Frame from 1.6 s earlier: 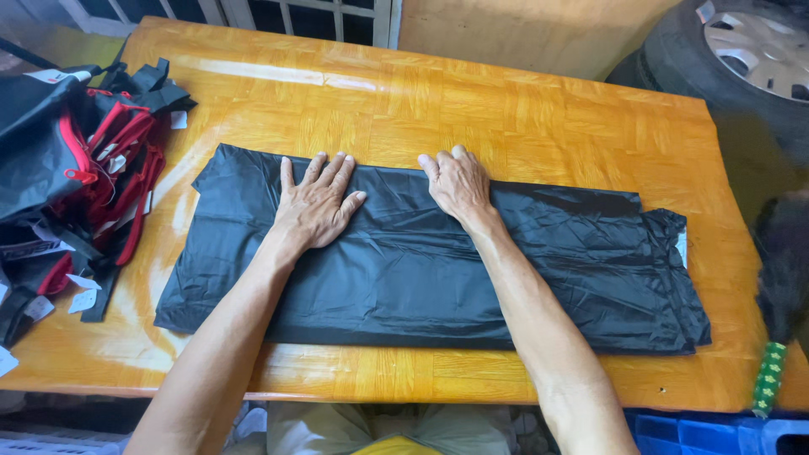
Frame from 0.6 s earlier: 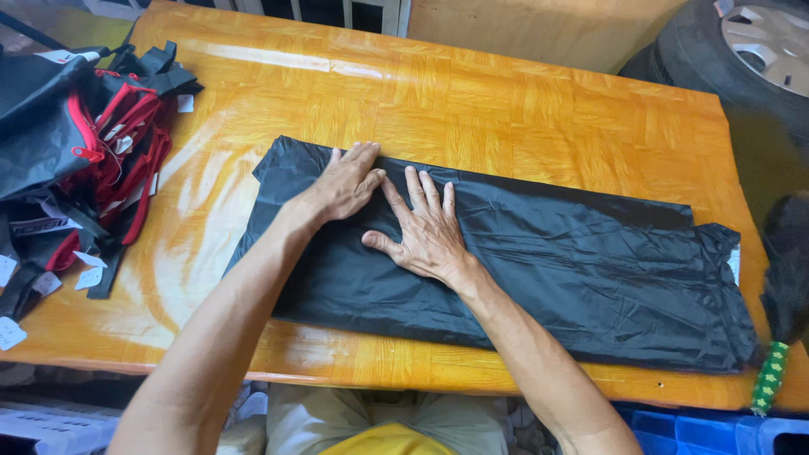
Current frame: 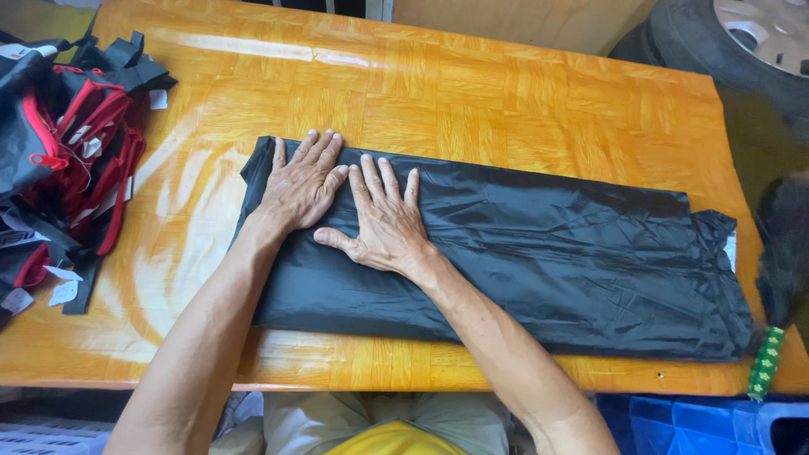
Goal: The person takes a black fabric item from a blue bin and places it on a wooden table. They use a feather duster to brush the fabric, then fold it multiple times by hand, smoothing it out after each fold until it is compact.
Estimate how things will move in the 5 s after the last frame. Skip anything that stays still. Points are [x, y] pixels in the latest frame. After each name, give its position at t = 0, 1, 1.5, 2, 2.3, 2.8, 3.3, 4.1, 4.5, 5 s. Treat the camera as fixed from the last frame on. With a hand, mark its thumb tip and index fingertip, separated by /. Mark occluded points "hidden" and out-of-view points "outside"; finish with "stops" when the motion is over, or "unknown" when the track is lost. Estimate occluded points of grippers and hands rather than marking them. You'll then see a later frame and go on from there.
left hand: [349, 174]/[340, 144] [364, 203]/[341, 167] [354, 240]/[319, 182] [363, 278]/[343, 191] [364, 285]/[341, 190] [385, 293]/[349, 233] [350, 305]/[326, 236] [346, 310]/[323, 236] [342, 310]/[321, 235] [349, 303]/[321, 235]
right hand: [318, 244]/[354, 179] [334, 252]/[342, 183] [342, 252]/[340, 180] [331, 250]/[349, 190] [356, 267]/[360, 222] [358, 270]/[358, 225] [353, 273]/[359, 224] [474, 319]/[492, 266] [646, 313]/[667, 279] [413, 314]/[428, 240]

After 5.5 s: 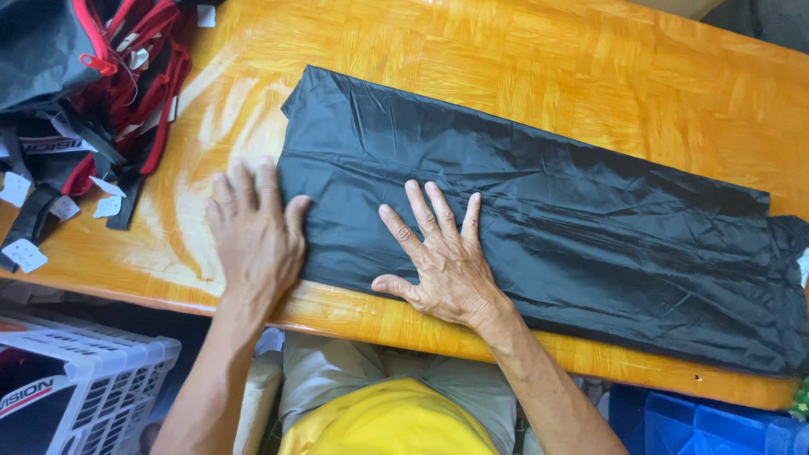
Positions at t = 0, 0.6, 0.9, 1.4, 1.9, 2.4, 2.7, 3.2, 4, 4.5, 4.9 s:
black fabric garment: [518, 225] [512, 235] [513, 235] [504, 230] [504, 230] [504, 230] [501, 220] [505, 208] [509, 208] [510, 212] [505, 215]
left hand: [308, 209]/[272, 170] [240, 247]/[234, 247] [251, 247]/[246, 255] [356, 215]/[353, 187] [377, 214]/[380, 170] [314, 120]/[321, 115] [307, 62]/[308, 62] [310, 78]/[313, 55] [323, 61]/[301, 50] [322, 75]/[300, 63] [303, 45]/[304, 33]
right hand: [376, 293]/[383, 217] [378, 293]/[385, 217] [378, 293]/[385, 217] [376, 292]/[383, 216] [368, 242]/[382, 189] [354, 191]/[371, 148] [354, 191]/[372, 147] [354, 191]/[372, 145] [354, 192]/[372, 145] [354, 191]/[372, 145] [331, 217]/[371, 144]

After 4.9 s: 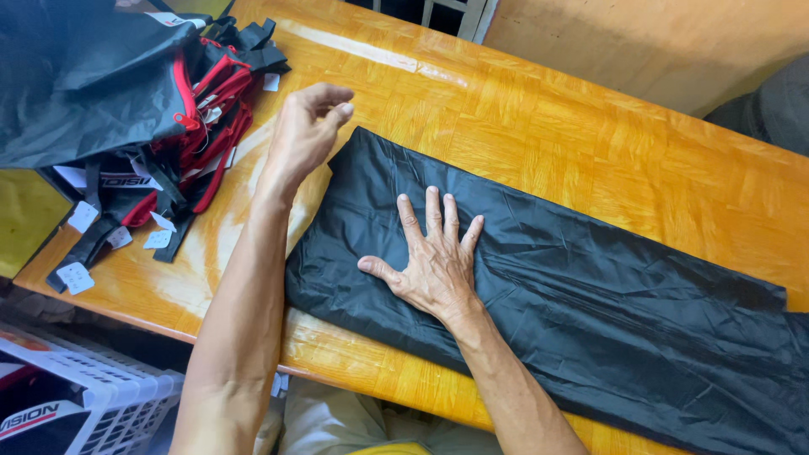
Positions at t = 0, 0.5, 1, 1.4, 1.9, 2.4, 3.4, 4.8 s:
black fabric garment: [526, 284] [526, 284] [526, 284] [526, 284] [526, 284] [526, 284] [520, 281] [543, 294]
left hand: [353, 119]/[355, 109] [419, 190]/[403, 163] [417, 188]/[406, 158] [407, 191]/[406, 158] [405, 188]/[393, 158] [380, 256]/[347, 204] [267, 285]/[264, 260] [407, 159]/[409, 155]
right hand: [361, 273]/[404, 208] [359, 271]/[404, 207] [361, 264]/[404, 204] [386, 196]/[411, 170] [389, 209]/[405, 171] [369, 208]/[406, 173] [371, 207]/[409, 173] [376, 205]/[415, 169]

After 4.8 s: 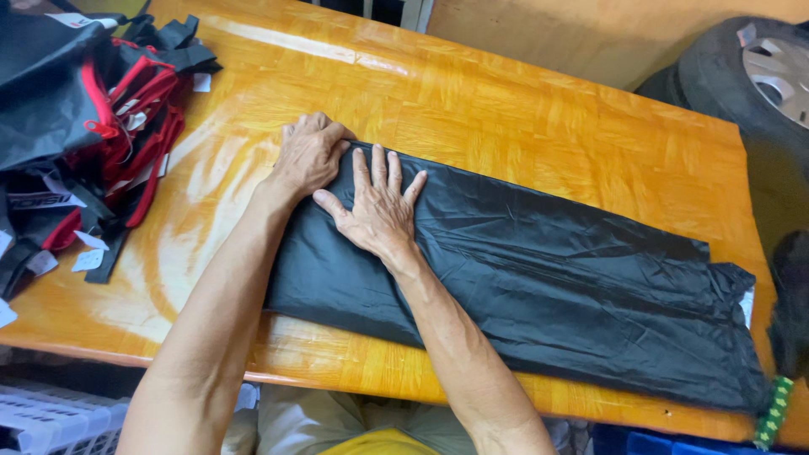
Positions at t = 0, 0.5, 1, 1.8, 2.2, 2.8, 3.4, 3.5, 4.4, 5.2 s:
black fabric garment: [493, 268] [476, 259] [469, 254] [469, 254] [469, 254] [469, 254] [469, 254] [469, 254] [449, 253] [480, 255]
left hand: [349, 150]/[351, 145] [307, 157]/[302, 150] [433, 208]/[433, 175] [445, 220]/[435, 173] [449, 236]/[435, 172] [447, 239]/[434, 173] stops
right hand: [318, 198]/[356, 159] [405, 228]/[430, 186] [416, 234]/[441, 188] [572, 215]/[594, 192] [544, 217]/[576, 181] [611, 265]/[639, 240] [533, 349]/[533, 275] [582, 338]/[591, 273] [733, 349]/[738, 336] [581, 282]/[609, 246]

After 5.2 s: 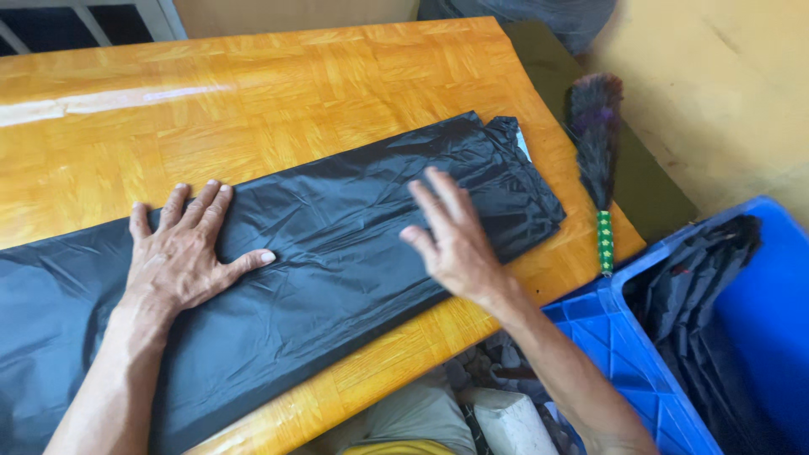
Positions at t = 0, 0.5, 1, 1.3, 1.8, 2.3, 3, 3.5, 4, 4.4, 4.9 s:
left hand: [269, 264]/[229, 195] [234, 239]/[223, 198] [154, 237]/[93, 215] [269, 283]/[190, 244] [244, 363]/[149, 322] [231, 352]/[142, 313] [275, 413]/[262, 337] [300, 332]/[272, 308] [304, 334]/[279, 285] [309, 312]/[287, 283] [347, 314]/[326, 278]
right hand: [409, 236]/[417, 191] [223, 245]/[231, 202] [210, 270]/[217, 206] [222, 269]/[216, 207] [213, 273]/[218, 207] [218, 272]/[222, 203] [209, 268]/[217, 199] [215, 248]/[215, 198] [283, 223]/[279, 177] [332, 244]/[332, 195] [330, 245]/[331, 194]

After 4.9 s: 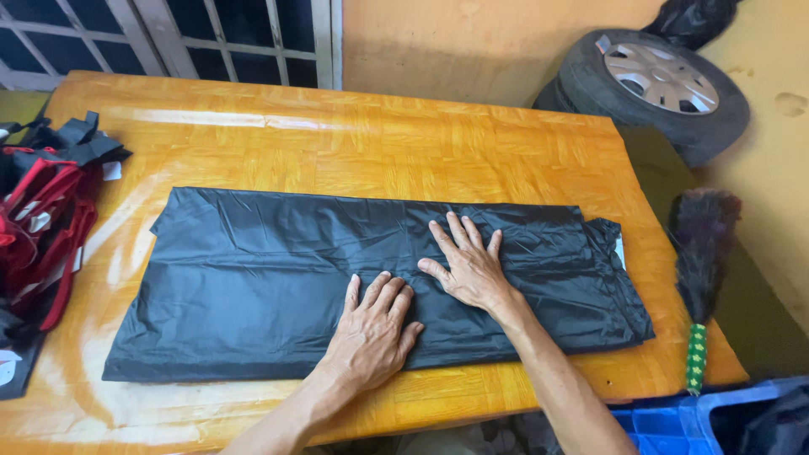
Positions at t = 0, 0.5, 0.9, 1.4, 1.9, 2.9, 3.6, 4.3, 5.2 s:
black fabric garment: [392, 278] [392, 278] [391, 274] [391, 277] [396, 275] [379, 272] [384, 302] [379, 311] [388, 277]
left hand: [422, 332]/[413, 296] [419, 332]/[410, 297] [420, 333]/[410, 299] [420, 334]/[410, 298] [429, 348]/[409, 296] [426, 349]/[412, 297] [401, 351]/[402, 349] [406, 378]/[372, 358] [409, 342]/[406, 296]
right hand: [421, 271]/[433, 230] [391, 237]/[393, 204] [394, 228]/[402, 222] [394, 221]/[397, 214] [397, 217]/[397, 216] [399, 221]/[398, 219] [415, 335]/[414, 343] [403, 358]/[406, 352] [448, 211]/[462, 187]

